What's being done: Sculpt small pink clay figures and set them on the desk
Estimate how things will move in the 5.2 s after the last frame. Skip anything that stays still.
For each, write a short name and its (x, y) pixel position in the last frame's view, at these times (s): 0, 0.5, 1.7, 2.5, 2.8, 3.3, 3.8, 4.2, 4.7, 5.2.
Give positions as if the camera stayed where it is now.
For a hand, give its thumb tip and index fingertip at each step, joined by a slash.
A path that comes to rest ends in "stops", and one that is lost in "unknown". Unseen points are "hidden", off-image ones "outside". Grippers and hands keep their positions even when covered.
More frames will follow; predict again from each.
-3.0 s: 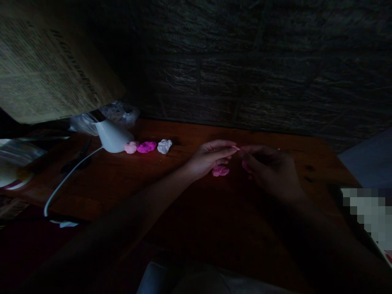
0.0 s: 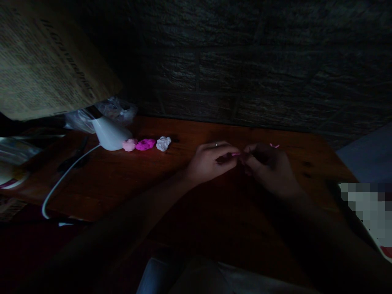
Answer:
small pink clay piece: (236, 154) (225, 133) (227, 142) (223, 138) (226, 139) (227, 143) (233, 139) (235, 144) (232, 143) (232, 139)
left hand: (237, 158)/(241, 158) (226, 135)/(228, 132) (229, 139)/(228, 142) (226, 132)/(226, 135) (227, 136)/(229, 132) (229, 136)/(232, 137) (235, 140)/(238, 140) (237, 151)/(237, 146) (239, 149)/(235, 147) (238, 141)/(241, 147)
right hand: (238, 155)/(242, 160) (235, 155)/(229, 154) (225, 166)/(216, 169) (222, 168)/(212, 170) (228, 163)/(223, 161) (242, 143)/(243, 155) (245, 148)/(239, 146) (243, 148)/(241, 153) (244, 147)/(247, 156) (248, 142)/(241, 148)

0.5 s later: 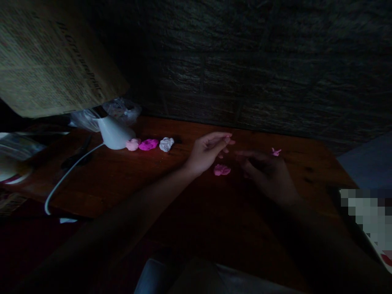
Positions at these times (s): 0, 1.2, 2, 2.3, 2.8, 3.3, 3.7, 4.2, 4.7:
small pink clay piece: (228, 136) (230, 145) (226, 141) (229, 142) (229, 145) (236, 142) (238, 147) (235, 146) (235, 142)
left hand: (229, 138)/(231, 135) (232, 142)/(231, 145) (229, 136)/(229, 138) (230, 139)/(232, 135) (232, 139)/(235, 141) (238, 143)/(241, 143) (240, 154)/(240, 150) (242, 152)/(237, 150) (241, 145)/(244, 150)
right hand: (238, 158)/(231, 157) (227, 168)/(219, 171) (224, 170)/(214, 172) (230, 165)/(225, 163) (246, 146)/(246, 159) (248, 151)/(242, 150) (246, 151)/(243, 156) (247, 151)/(249, 160) (252, 146)/(244, 151)

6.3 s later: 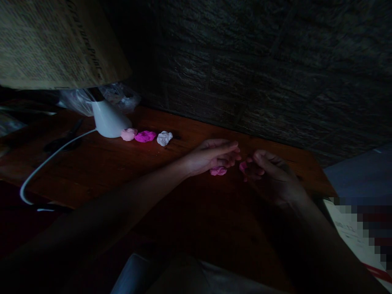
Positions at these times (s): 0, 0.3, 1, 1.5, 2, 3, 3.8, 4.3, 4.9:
left hand: (241, 143)/(235, 153) (238, 142)/(236, 152) (243, 147)/(242, 156) (243, 149)/(242, 159) (243, 149)/(244, 156) (244, 149)/(242, 158) (245, 151)/(242, 159) (242, 150)/(243, 151) (244, 156)/(239, 149)
right hand: (252, 156)/(250, 161) (253, 153)/(248, 148) (250, 156)/(245, 150) (250, 155)/(246, 160) (250, 151)/(245, 152) (247, 155)/(244, 155) (247, 155)/(243, 156) (247, 154)/(245, 149) (246, 152)/(245, 153)

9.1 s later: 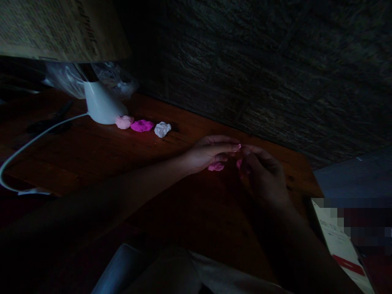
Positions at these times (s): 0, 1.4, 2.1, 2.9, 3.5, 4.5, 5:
right hand: (242, 151)/(239, 149) (249, 157)/(247, 158) (247, 180)/(240, 183) (237, 176)/(229, 174) (232, 175)/(226, 173) (242, 156)/(243, 154) (240, 161)/(237, 158)

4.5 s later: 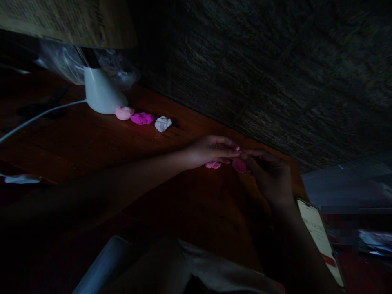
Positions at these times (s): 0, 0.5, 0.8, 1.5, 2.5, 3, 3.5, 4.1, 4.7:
small pink clay piece: (238, 149) (235, 150) (235, 150) (233, 153) (234, 146) (235, 152) (233, 148) (220, 158) (230, 150)
left hand: (239, 154)/(238, 150) (238, 154)/(236, 151) (237, 156)/(235, 152) (231, 156)/(232, 152) (235, 152)/(234, 149) (234, 157)/(234, 154) (236, 156)/(234, 149) (219, 163)/(221, 160) (230, 158)/(232, 152)
right hand: (240, 155)/(240, 153) (237, 160)/(234, 156) (238, 160)/(234, 160) (234, 160)/(234, 163) (237, 157)/(235, 155) (236, 163)/(234, 162) (260, 149)/(261, 152) (243, 155)/(245, 156) (244, 153)/(244, 165)

